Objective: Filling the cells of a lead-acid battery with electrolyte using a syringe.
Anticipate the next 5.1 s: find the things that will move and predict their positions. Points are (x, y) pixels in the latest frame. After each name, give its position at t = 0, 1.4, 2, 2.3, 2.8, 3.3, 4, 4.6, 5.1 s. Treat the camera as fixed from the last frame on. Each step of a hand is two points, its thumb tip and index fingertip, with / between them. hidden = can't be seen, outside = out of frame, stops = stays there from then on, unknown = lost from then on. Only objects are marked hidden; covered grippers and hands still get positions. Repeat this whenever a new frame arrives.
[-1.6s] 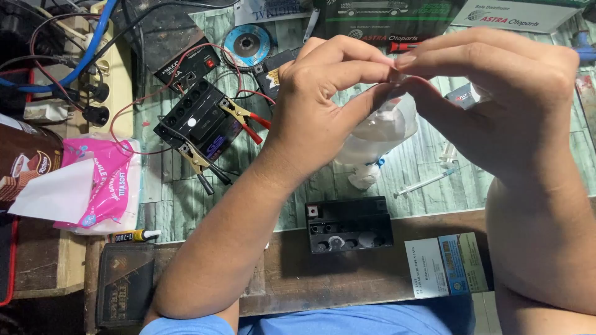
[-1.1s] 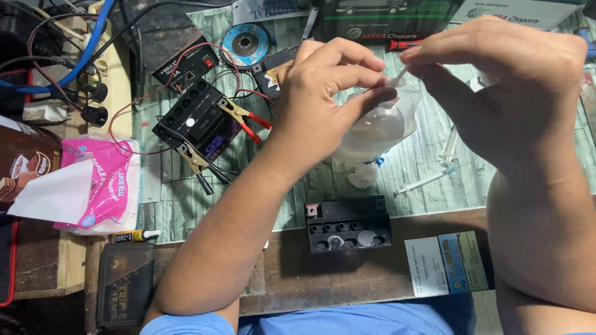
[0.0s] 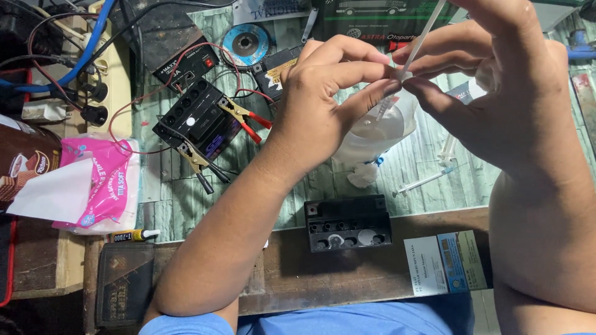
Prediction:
thin clear syringe with dark tip: (402, 74) (521, 101) (411, 161) stops
thin clear syringe with teal needle hub: (425, 181) (425, 181) (425, 181) (401, 199) (530, 48) (412, 57) (408, 59) (404, 66) (400, 70)
left hand: (395, 83)/(396, 76) (385, 56)/(389, 42) (387, 83)/(393, 71) (388, 89)/(398, 78) (406, 111)/(423, 104) (402, 103)/(397, 68) (396, 100)/(393, 74) (391, 96)/(388, 80) (392, 98)/(389, 83)
right hand: (400, 83)/outside (525, 129)/(540, 130) (431, 196)/(411, 181) (423, 200)/(418, 190) (514, 44)/(533, 23) (399, 64)/(426, 32) (394, 73)/(408, 45) (398, 52)/(402, 56) (401, 47)/(409, 54)

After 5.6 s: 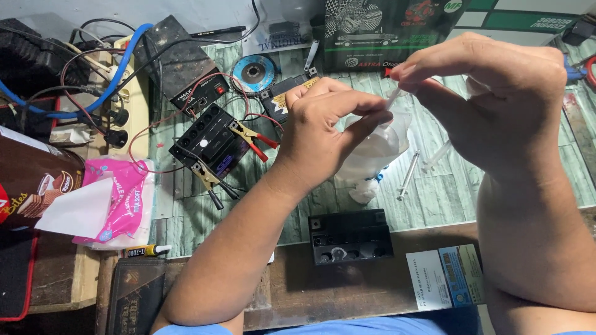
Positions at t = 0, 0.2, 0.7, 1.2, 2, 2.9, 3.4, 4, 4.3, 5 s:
thin clear syringe with teal needle hub: (389, 102) (392, 102) (395, 103) (396, 101) (392, 88) (382, 95) (525, 160) (461, 218) (438, 222) (397, 233)
left hand: (388, 121)/(385, 110) (389, 121)/(386, 111) (391, 124)/(388, 114) (390, 123)/(389, 112) (384, 113)/(382, 101) (388, 109)/(386, 97) (346, 122)/(347, 75) (374, 255)/(362, 212) (370, 274)/(352, 204) (382, 245)/(384, 223)
right hand: (394, 77)/(406, 78) (399, 76)/(413, 73) (409, 69)/(427, 62) (420, 66)/(443, 56) (376, 99)/(421, 42) (376, 88)/(390, 72) (565, 234)/(568, 210) (477, 216)/(512, 208) (459, 218)/(490, 213) (400, 242)/(412, 227)

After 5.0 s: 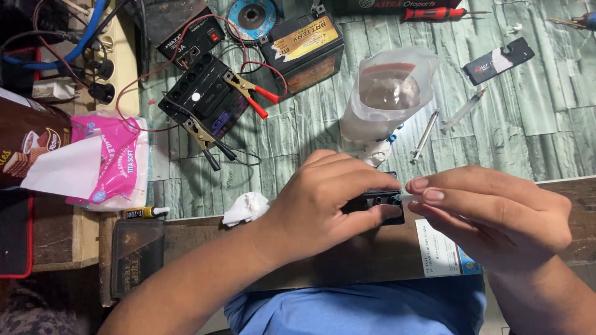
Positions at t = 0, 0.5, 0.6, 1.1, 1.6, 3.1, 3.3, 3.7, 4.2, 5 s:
thin clear syringe with teal needle hub: (410, 197) (416, 199) (412, 200) (412, 198) (417, 199) (428, 196) (428, 197) (421, 192) (471, 186) (509, 4)
left hand: (391, 211)/(395, 187) (408, 207)/(421, 185) (405, 205)/(414, 190) (404, 205)/(413, 193) (407, 206)/(413, 196) (404, 204)/(414, 194) (405, 205)/(413, 195) (403, 207)/(412, 191) (411, 211)/(391, 132) (393, 194)/(355, 162)
right hand: (413, 208)/(428, 191) (421, 207)/(434, 192) (419, 207)/(430, 194) (416, 203)/(425, 194) (432, 207)/(440, 198) (477, 198)/(505, 197) (473, 194)/(499, 188) (419, 207)/(483, 169) (444, 194)/(586, 165) (478, 6)/outside

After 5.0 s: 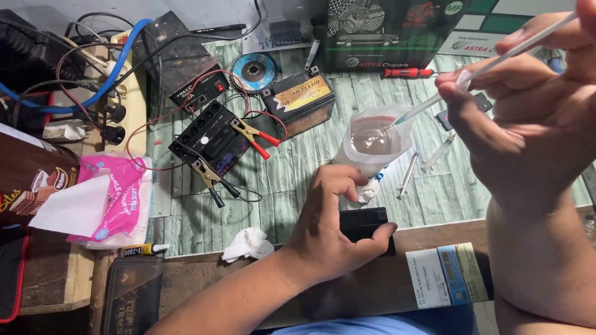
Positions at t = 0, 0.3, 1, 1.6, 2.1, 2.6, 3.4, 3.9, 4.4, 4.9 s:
thin clear syringe with teal needle hub: (463, 82) (458, 79) (438, 97) (502, 185) (438, 223) (399, 224) (406, 227) (410, 227) (412, 226) (415, 225)
left hand: (386, 228)/(351, 201) (386, 222)/(358, 206) (387, 219)/(361, 207) (350, 203)/(356, 196) (361, 214)/(376, 217) (394, 233)/(400, 222) stops
right hand: (442, 80)/(575, 4) (441, 79)/(536, 35) (441, 70)/(480, 78) (531, 178)/(553, 152) (420, 221)/(458, 213) (396, 230)/(419, 219) (410, 228)/(421, 223) (428, 229)/(435, 223) (434, 225)/(451, 226) (447, 223)/(464, 226)

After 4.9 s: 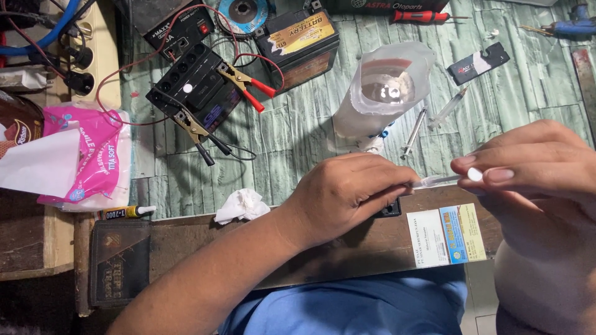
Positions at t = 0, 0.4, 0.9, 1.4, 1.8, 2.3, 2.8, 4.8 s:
thin clear syringe with teal needle hub: (428, 181) (429, 180) (432, 181) (436, 181) (433, 174) (456, 170) (548, 48) (500, 53)
left hand: (404, 190)/(415, 180) (403, 190)/(415, 178) (403, 189)/(415, 179) (405, 189)/(414, 179) (401, 191)/(412, 176) (412, 194)/(407, 164) (396, 177)/(358, 184) (381, 174)/(354, 192)
right hand: (466, 179)/(487, 181) (472, 173)/(491, 187) (484, 174)/(523, 182) (499, 175)/(539, 183) (429, 197)/(503, 135) (438, 188)/(554, 129) outside/(589, 29) (525, 38)/(572, 0)

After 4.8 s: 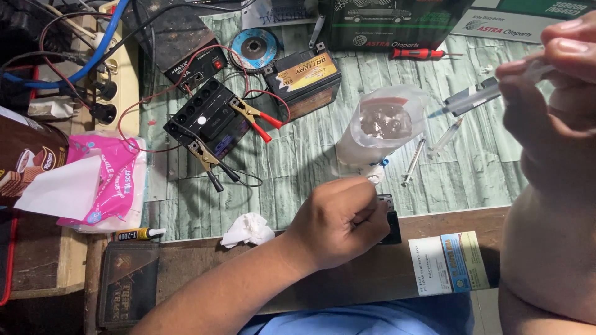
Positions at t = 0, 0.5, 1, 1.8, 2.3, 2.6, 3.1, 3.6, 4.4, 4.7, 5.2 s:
thin clear syringe with teal needle hub: (489, 94) (446, 209) (410, 216) (416, 216) (420, 217) (422, 217) (425, 216) (427, 214) stops
left hand: (378, 205)/(354, 221) (360, 207)/(367, 212) (375, 207)/(378, 215) (401, 222)/(410, 211) stops
right hand: (511, 81)/(548, 53) (462, 210)/(491, 194) (420, 212)/(434, 200) (426, 220)/(431, 212) (442, 219)/(440, 214) (444, 218)/(450, 221) (460, 212)/(475, 220) (478, 209)/(504, 218) (496, 210)/(523, 217) (498, 210)/(517, 212) (497, 207)/(523, 214)

